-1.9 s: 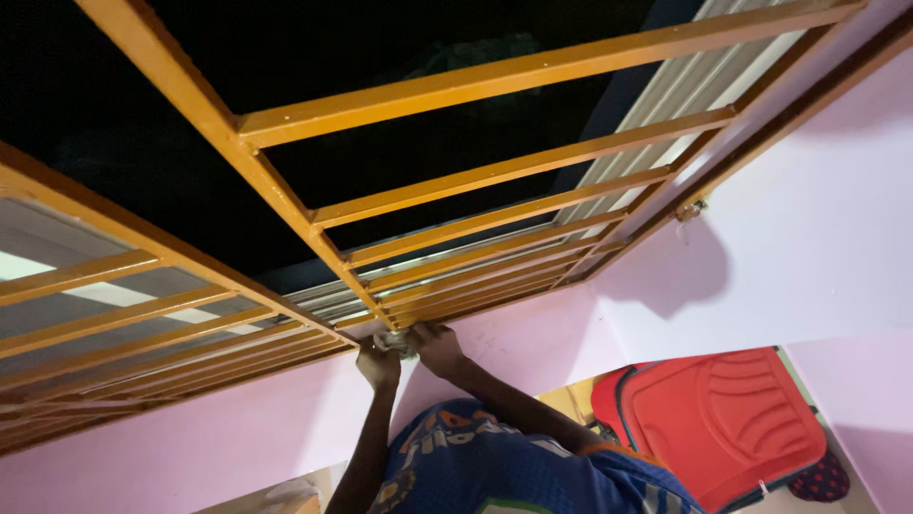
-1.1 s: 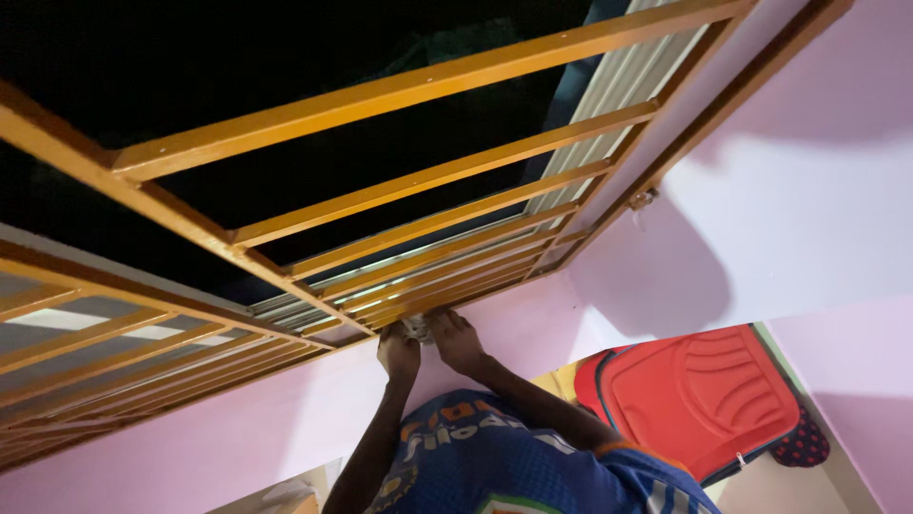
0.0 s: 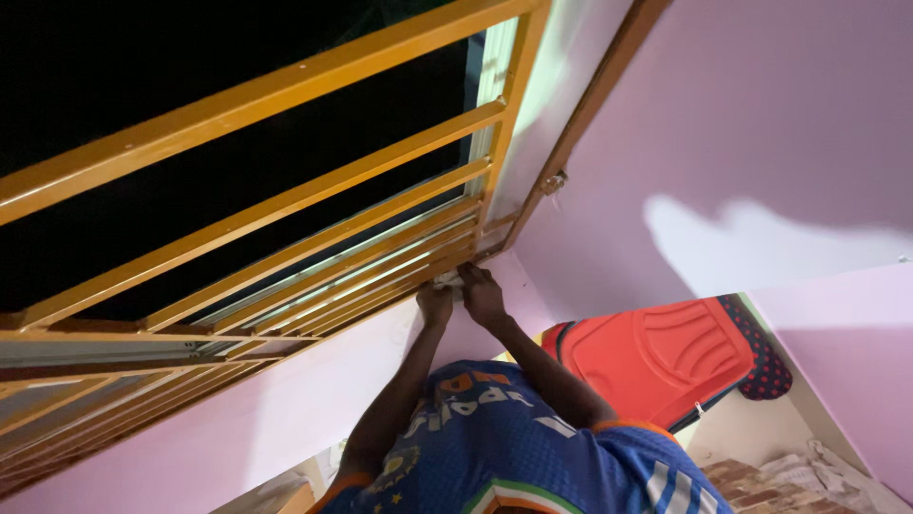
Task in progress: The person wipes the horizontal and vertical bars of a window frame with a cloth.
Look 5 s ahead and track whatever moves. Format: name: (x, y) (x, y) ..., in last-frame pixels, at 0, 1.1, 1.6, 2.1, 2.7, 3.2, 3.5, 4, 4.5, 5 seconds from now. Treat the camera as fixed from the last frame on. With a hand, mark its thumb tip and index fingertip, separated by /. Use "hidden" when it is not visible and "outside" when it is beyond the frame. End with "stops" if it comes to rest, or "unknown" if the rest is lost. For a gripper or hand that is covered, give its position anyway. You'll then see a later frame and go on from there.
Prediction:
beige cleaning cloth: (451, 283) (472, 275) (486, 253) (479, 258) (472, 255) (474, 251) (472, 265) (473, 252) (479, 250) (454, 268)
left hand: (449, 279)/(436, 260) (468, 277)/(472, 261) (475, 270)/(480, 253) (470, 269)/(480, 255) (470, 272)/(476, 256) (473, 278)/(479, 262) (471, 284)/(476, 267) (476, 275)/(483, 260) (479, 276)/(483, 255) (454, 283)/(455, 268)
right hand: (466, 290)/(458, 265) (487, 255)/(483, 249) (510, 242)/(515, 221) (496, 255)/(502, 227) (496, 249)/(491, 219) (502, 252)/(500, 215) (493, 258)/(492, 226) (504, 249)/(502, 212) (508, 245)/(506, 214) (470, 265)/(469, 245)

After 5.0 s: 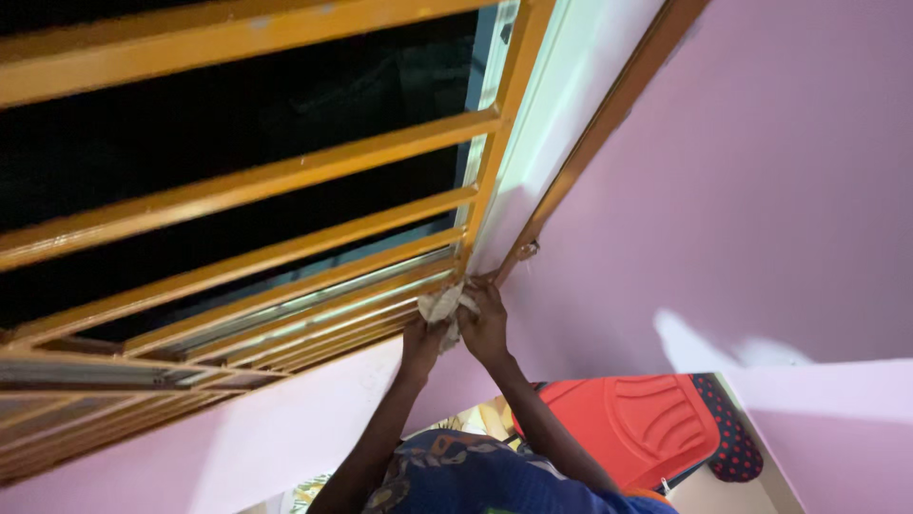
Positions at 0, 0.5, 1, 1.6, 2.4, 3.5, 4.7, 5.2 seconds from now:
beige cleaning cloth: (447, 307) (393, 369) (313, 429) (275, 470) (302, 455) (275, 428) (268, 421) (376, 384)
left hand: (445, 322)/(448, 306) (382, 376)/(390, 378) (306, 429)/(303, 422) (273, 499)/(265, 445) (285, 473)/(298, 432) (265, 444)/(267, 404) (255, 438)/(255, 401) (364, 402)/(366, 384)
right hand: (463, 306)/(464, 285) (407, 379)/(402, 337) (334, 444)/(321, 417) (297, 482)/(262, 447) (315, 462)/(299, 426) (291, 425)/(276, 404) (287, 420)/(274, 401) (387, 385)/(371, 362)

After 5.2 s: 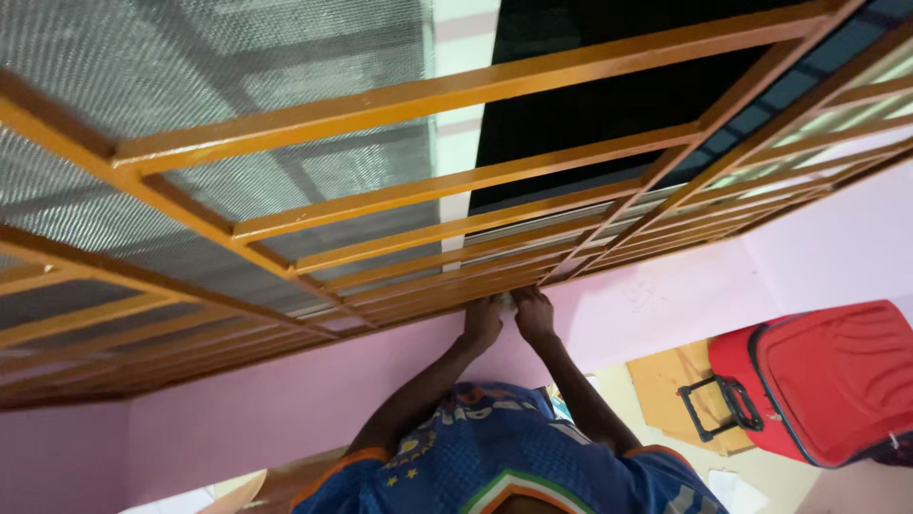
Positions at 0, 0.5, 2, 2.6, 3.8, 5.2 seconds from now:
beige cleaning cloth: (508, 303) (437, 320) (505, 281) (416, 304) (415, 313) (517, 287)
left hand: (497, 318)/(499, 302) (420, 336)/(427, 305) (489, 300)/(501, 269) (401, 323)/(410, 286) (394, 333)/(407, 292) (496, 302)/(510, 269)
right hand: (519, 306)/(505, 281) (457, 324)/(436, 300) (530, 290)/(515, 262) (442, 313)/(425, 287) (447, 316)/(419, 288) (543, 293)/(523, 262)

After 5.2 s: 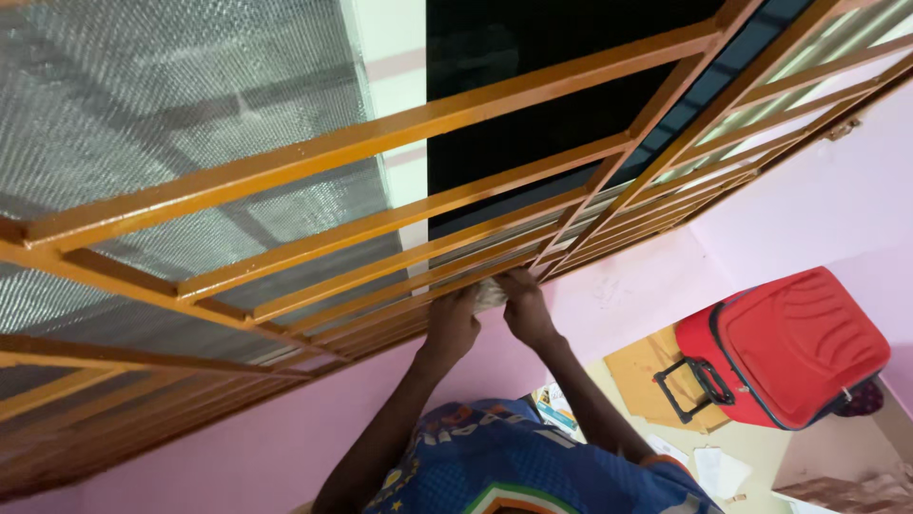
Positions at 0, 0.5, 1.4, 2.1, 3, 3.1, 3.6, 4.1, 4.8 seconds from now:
beige cleaning cloth: (489, 294) (377, 334) (440, 317) (390, 350) (465, 300) (489, 291) (418, 315) (436, 310) (404, 315)
left hand: (472, 312)/(480, 278) (358, 357)/(365, 316) (423, 333)/(430, 304) (359, 378)/(370, 328) (441, 326)/(447, 283) (466, 318)/(471, 278) (389, 338)/(408, 295) (412, 335)/(421, 292) (381, 338)/(395, 290)
right hand: (515, 297)/(490, 270) (409, 333)/(380, 310) (474, 315)/(441, 289) (425, 350)/(390, 327) (505, 306)/(466, 275) (522, 295)/(488, 268) (457, 316)/(424, 286) (475, 309)/(434, 284) (441, 315)/(409, 285)

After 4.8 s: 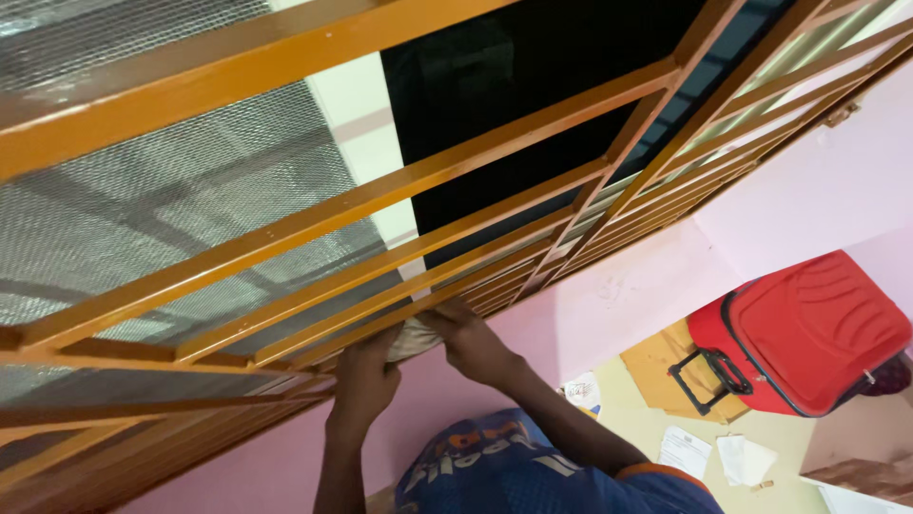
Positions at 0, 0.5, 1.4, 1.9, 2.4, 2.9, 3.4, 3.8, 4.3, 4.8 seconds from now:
beige cleaning cloth: (412, 340) (413, 344) (410, 360) (410, 355) (449, 336) (451, 333) (404, 361) (485, 330) (470, 330) (415, 356)
left hand: (390, 364)/(401, 315) (390, 366)/(402, 315) (383, 391)/(391, 341) (381, 384)/(392, 328) (423, 367)/(429, 314) (418, 363)/(432, 313) (375, 394)/(385, 336) (456, 367)/(462, 310) (439, 364)/(449, 311) (388, 389)/(394, 328)
right hand: (450, 337)/(415, 310) (446, 339)/(412, 312) (445, 353)/(411, 338) (442, 343)/(409, 325) (489, 331)/(447, 305) (493, 331)/(449, 303) (450, 358)/(412, 331) (527, 331)/(481, 301) (513, 329)/(470, 300) (463, 349)/(414, 327)

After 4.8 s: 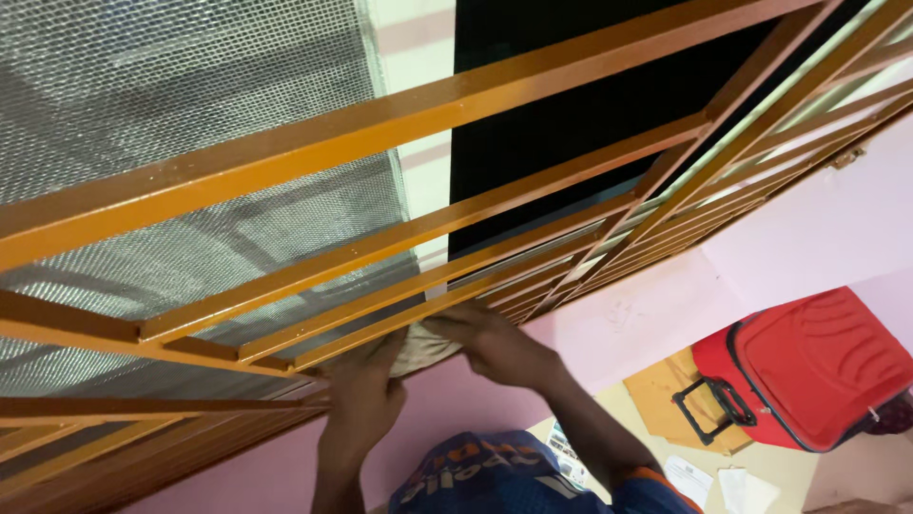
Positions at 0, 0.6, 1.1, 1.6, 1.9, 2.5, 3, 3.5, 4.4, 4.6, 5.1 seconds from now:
beige cleaning cloth: (422, 348) (500, 311) (402, 375) (420, 350) (515, 293) (387, 344) (411, 342) (500, 301) (539, 290) (487, 311) (379, 370)
left hand: (393, 381)/(403, 320) (469, 345)/(479, 291) (357, 407)/(375, 354) (373, 388)/(392, 323) (466, 334)/(485, 278) (342, 385)/(364, 313) (372, 376)/(393, 315) (457, 341)/(481, 282) (496, 324)/(526, 271) (447, 349)/(474, 291) (321, 388)/(351, 344)
right hand: (471, 345)/(424, 319) (538, 315)/(497, 285) (447, 354)/(402, 342) (468, 337)/(424, 318) (569, 298)/(514, 261) (449, 347)/(393, 310) (461, 341)/(404, 308) (551, 304)/(492, 267) (590, 296)/(534, 258) (538, 313)/(485, 279) (424, 344)/(368, 338)

